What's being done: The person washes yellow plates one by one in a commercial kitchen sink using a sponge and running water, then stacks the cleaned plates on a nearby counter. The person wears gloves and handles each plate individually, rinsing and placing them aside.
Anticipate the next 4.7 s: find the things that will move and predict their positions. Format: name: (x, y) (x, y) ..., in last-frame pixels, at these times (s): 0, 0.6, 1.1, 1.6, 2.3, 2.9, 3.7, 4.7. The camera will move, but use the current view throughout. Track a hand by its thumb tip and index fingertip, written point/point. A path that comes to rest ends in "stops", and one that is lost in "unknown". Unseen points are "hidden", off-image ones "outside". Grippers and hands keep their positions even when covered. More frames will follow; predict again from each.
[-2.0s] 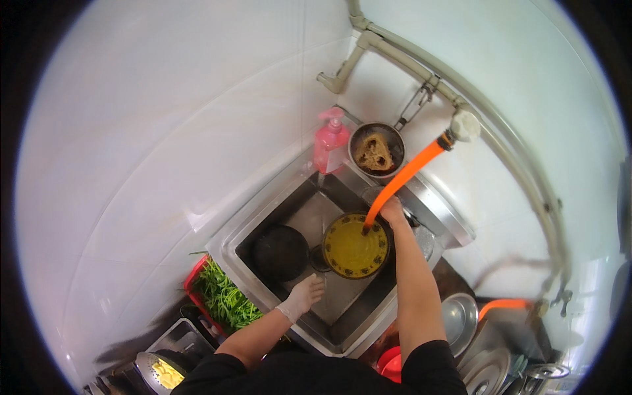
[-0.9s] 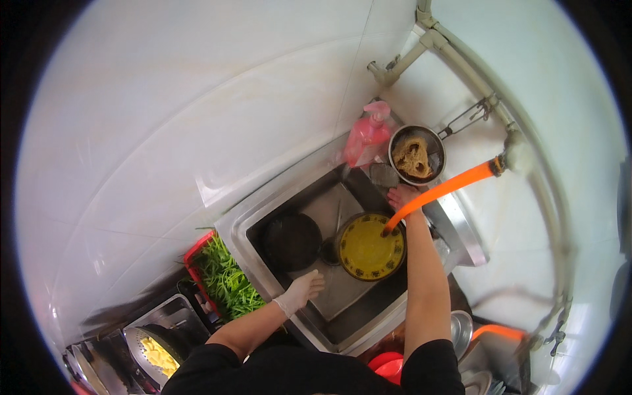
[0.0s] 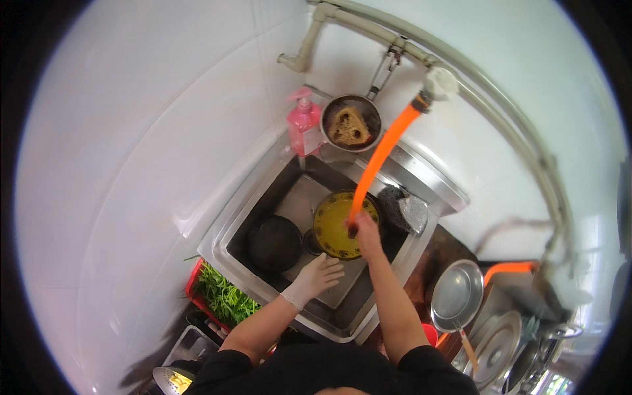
orange faucet hose: (376, 161) (350, 170) (344, 162) (338, 151) (357, 144) stops
left hand: (323, 255)/(337, 262) (329, 253)/(343, 256) (318, 262)/(337, 260) (324, 240)/(337, 245) (311, 280)/(310, 267) (324, 290)/(312, 269) (358, 308)/(351, 290) outside
right hand: (357, 214)/(349, 217) (327, 261)/(336, 260) (319, 256)/(322, 266) (338, 253)/(343, 247) (337, 289)/(338, 271) (336, 339)/(337, 316) (377, 382)/(382, 369) outside

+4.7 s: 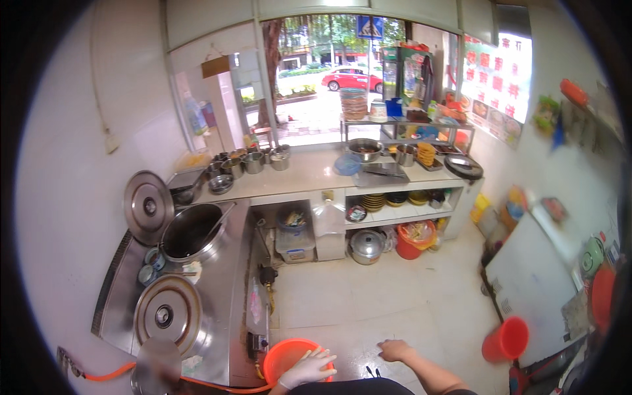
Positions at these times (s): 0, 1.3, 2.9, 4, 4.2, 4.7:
yellow patterned bowl: hidden (418, 213) hidden (161, 323) (155, 323) (155, 323)
left hand: (332, 371)/(328, 357) (378, 236)/(370, 239) (374, 293)/(362, 299) (379, 389)/outside outside outside
right hand: (379, 356)/(380, 349) (412, 223)/(414, 225) (385, 229)/(386, 231) (171, 323)/(173, 326) (170, 339)/(173, 342) (171, 339)/(177, 343)

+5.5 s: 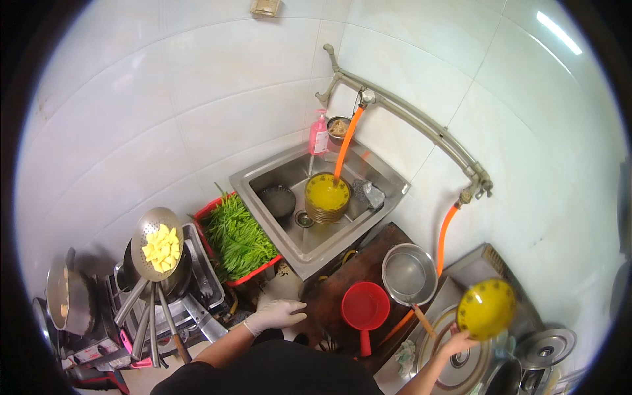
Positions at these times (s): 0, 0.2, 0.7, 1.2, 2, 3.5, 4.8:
yellow patterned bowl: (486, 309) (425, 260) (342, 184) (324, 196) (337, 164) (466, 338) (465, 330)
yellow patterned bowl: (327, 192) (327, 192) (327, 192) (327, 192) (327, 192) (323, 193) (309, 153)
left hand: (304, 317)/(305, 305) (313, 299)/(314, 289) (300, 224)/(301, 223) (297, 200)/(295, 201) (322, 204)/(320, 200) (304, 191)/(300, 191) (300, 153)/(298, 152)
right hand: (466, 331)/(476, 329) (426, 287)/(434, 281) (347, 198)/(358, 189) (332, 212)/(333, 212) (351, 192)/(357, 176) (453, 344)/(454, 343) (317, 219)/(316, 221)

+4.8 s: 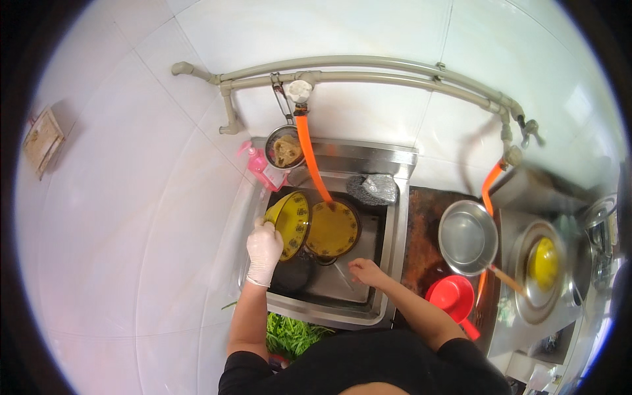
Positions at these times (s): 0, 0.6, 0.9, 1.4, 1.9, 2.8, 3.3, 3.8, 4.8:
orange faucet hose: (310, 162) (310, 162) (310, 162) (310, 162) (310, 162) (310, 162) (310, 162) (299, 179) (309, 165)
yellow patterned bowl: (286, 226) (323, 223) (330, 236) (332, 242) (332, 237) (313, 230) (298, 251) (304, 274) (344, 248)
left hand: (274, 230)/(271, 231) (305, 221)/(302, 222) (304, 250)/(301, 253) (316, 261)/(307, 253) (315, 259)/(314, 259) (317, 265)/(309, 262) (314, 278)/(313, 274) (293, 275)/(296, 267) (318, 257)/(324, 246)
right hand: (351, 268)/(349, 266) (348, 274)/(345, 272) (359, 270)/(360, 268) (349, 255)/(354, 248) (355, 246)/(355, 234) (339, 239)/(339, 229) (316, 232)/(310, 216) (303, 243)/(296, 239) (363, 261)/(367, 246)

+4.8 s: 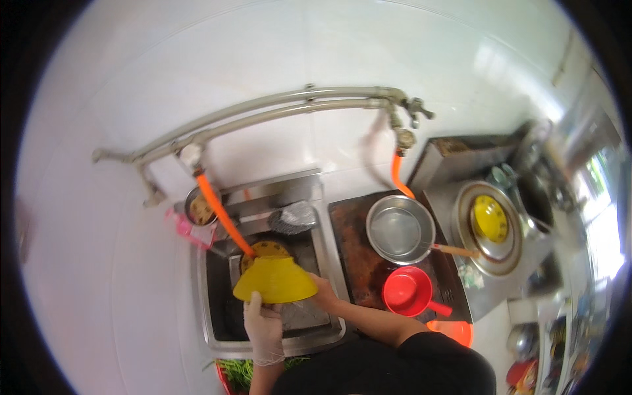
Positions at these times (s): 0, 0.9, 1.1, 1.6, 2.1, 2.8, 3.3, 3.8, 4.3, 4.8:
orange faucet hose: (219, 212) (219, 212) (219, 212) (219, 212) (219, 212) (219, 212) (219, 212) (214, 235) (223, 227) (224, 216)
yellow patterned bowl: (275, 280) (493, 216) stops
darker yellow patterned bowl: (267, 254) (267, 268) (264, 269) (258, 269) (276, 272) (253, 278) (248, 289) (263, 313) (254, 314) (300, 257)
left hand: (253, 295)/(256, 284) (258, 285)/(259, 285) (248, 270)/(246, 270) (239, 283)/(236, 287) (268, 296)/(261, 291) (267, 305)/(247, 300) (267, 316)/(264, 310) (255, 315)/(256, 309) (242, 322)/(243, 316) (270, 282)/(272, 271)
right hand: (304, 287)/(302, 272) (491, 223)/(482, 221) (492, 221)/(481, 221) (463, 219)/(454, 223) (296, 281)/(298, 276) (282, 276)/(279, 268) (264, 267)/(253, 256) (251, 293)/(234, 285) (269, 291)/(248, 276) (323, 271)/(321, 263)

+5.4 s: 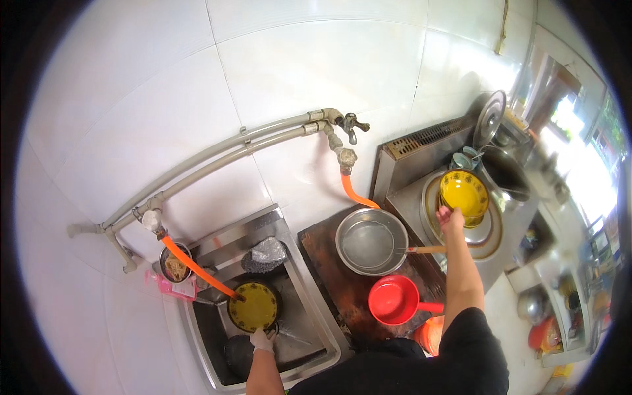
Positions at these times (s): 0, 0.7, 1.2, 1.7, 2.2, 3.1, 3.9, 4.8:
orange faucet hose: (197, 270) (197, 270) (197, 270) (197, 270) (197, 270) (197, 270) (188, 292) (196, 286)
yellow patterned bowl: (253, 306) (245, 317) (247, 318) (250, 314) (253, 317) (234, 309) (266, 337) (270, 345)
left hand: (260, 325)/(259, 326) (246, 338)/(239, 335) (252, 340)/(244, 339) (259, 338)/(259, 337) (260, 343)/(266, 347) (249, 340)/(236, 334) (275, 347)/(279, 349) (258, 354)/(258, 349)
right hand: (456, 208)/(448, 207) (392, 247)/(389, 253) (268, 326)/(275, 321) (273, 314)/(272, 311) (273, 313)/(271, 312) (257, 305)/(255, 304) (245, 329)/(232, 327) (272, 333)/(251, 327)

